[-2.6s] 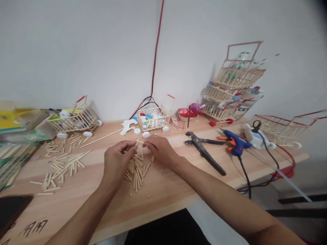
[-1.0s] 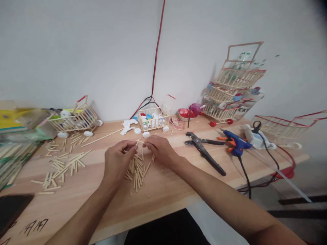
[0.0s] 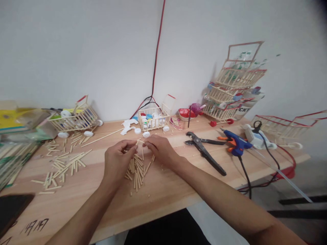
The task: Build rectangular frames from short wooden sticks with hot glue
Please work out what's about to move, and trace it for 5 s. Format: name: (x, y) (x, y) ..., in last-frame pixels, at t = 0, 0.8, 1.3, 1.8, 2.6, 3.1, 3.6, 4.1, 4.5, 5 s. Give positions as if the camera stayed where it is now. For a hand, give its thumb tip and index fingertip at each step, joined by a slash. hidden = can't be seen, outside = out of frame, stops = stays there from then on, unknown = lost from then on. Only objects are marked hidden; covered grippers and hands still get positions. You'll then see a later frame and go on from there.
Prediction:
L-shaped glued wooden stick frame: (138, 142) (138, 142) (138, 142) (138, 142) (138, 142) (138, 142) (138, 141) (136, 140) (134, 139) (127, 135)
left hand: (138, 146)/(137, 142) (137, 146)/(137, 142) (137, 146)/(137, 142) (137, 146)/(137, 142) (137, 146)/(138, 143) (138, 146)/(138, 142) (138, 145)/(137, 141) (137, 144)/(135, 140) (135, 143)/(133, 139) (128, 139)/(125, 136)
right hand: (146, 143)/(144, 149) (146, 144)/(145, 149) (146, 144)/(144, 149) (146, 144)/(144, 149) (146, 144)/(144, 149) (145, 144)/(144, 149) (144, 146)/(146, 147) (145, 146)/(145, 145) (149, 144)/(146, 142) (146, 150)/(141, 151)

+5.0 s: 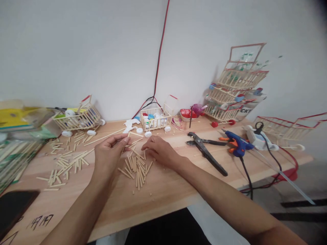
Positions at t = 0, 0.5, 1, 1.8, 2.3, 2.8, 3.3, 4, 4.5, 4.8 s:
L-shaped glued wooden stick frame: (129, 134) (129, 135) (140, 140) (142, 143) (142, 143) (135, 139) (135, 139) (140, 141) (142, 141) (143, 142)
short wooden stick: hidden hidden (148, 140) (148, 144) (148, 144) (154, 136) (150, 140) hidden hidden hidden
left hand: (130, 138)/(128, 135) (131, 139)/(128, 136) (140, 145)/(138, 142) (143, 147)/(140, 144) (141, 147)/(139, 144) (136, 143)/(134, 139) (136, 143)/(134, 139) (141, 145)/(139, 139) stops
right hand: (148, 149)/(143, 150) (151, 146)/(151, 148) (150, 144)/(152, 147) (150, 149)/(151, 150) (150, 148)/(152, 149) (158, 138)/(158, 141) (157, 134)/(154, 137) (148, 143)/(146, 146) stops

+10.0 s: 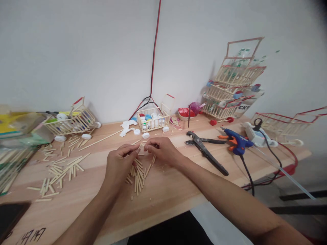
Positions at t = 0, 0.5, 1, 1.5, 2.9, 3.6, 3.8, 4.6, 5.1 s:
L-shaped glued wooden stick frame: (142, 142) (140, 145) (140, 144) (140, 144) (141, 144) (139, 143) (137, 143) (128, 140) (122, 140)
left hand: (140, 149)/(141, 145) (133, 143)/(134, 139) (126, 142)/(123, 145) (131, 143)/(132, 143) (140, 150)/(144, 145) (138, 149)/(139, 143) (136, 148)/(137, 142) (130, 145)/(128, 139) (124, 145)/(123, 137)
right hand: (147, 147)/(145, 152) (148, 145)/(145, 149) (149, 145)/(146, 149) (149, 144)/(146, 149) (148, 146)/(146, 151) (147, 144)/(146, 152) (147, 141)/(147, 151) (158, 134)/(154, 137) (160, 130)/(161, 139)

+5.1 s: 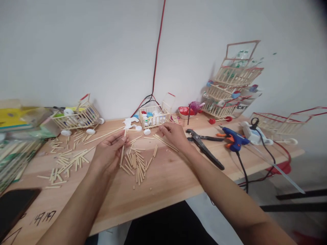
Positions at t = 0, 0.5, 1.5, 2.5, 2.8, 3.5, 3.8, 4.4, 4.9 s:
L-shaped glued wooden stick frame: (125, 135) (124, 136) (125, 132) (132, 124) (131, 126) (127, 127) (125, 128) stops
long wooden stick: (166, 144) (164, 143) (150, 150) (140, 143) (142, 142) (138, 140) (136, 143) stops
left hand: (127, 139)/(125, 132) (125, 140)/(125, 133) (127, 140)/(127, 132) (135, 132)/(133, 125) (132, 132)/(135, 127) (125, 134)/(127, 133) (124, 134)/(126, 134) (124, 134)/(125, 134) (126, 136)/(129, 134)
right hand: (161, 127)/(162, 135) (162, 139)/(162, 139) (146, 140)/(149, 143) (140, 144)/(144, 145) (143, 143)/(145, 144) (142, 146)/(144, 146) (141, 148)/(143, 149) stops

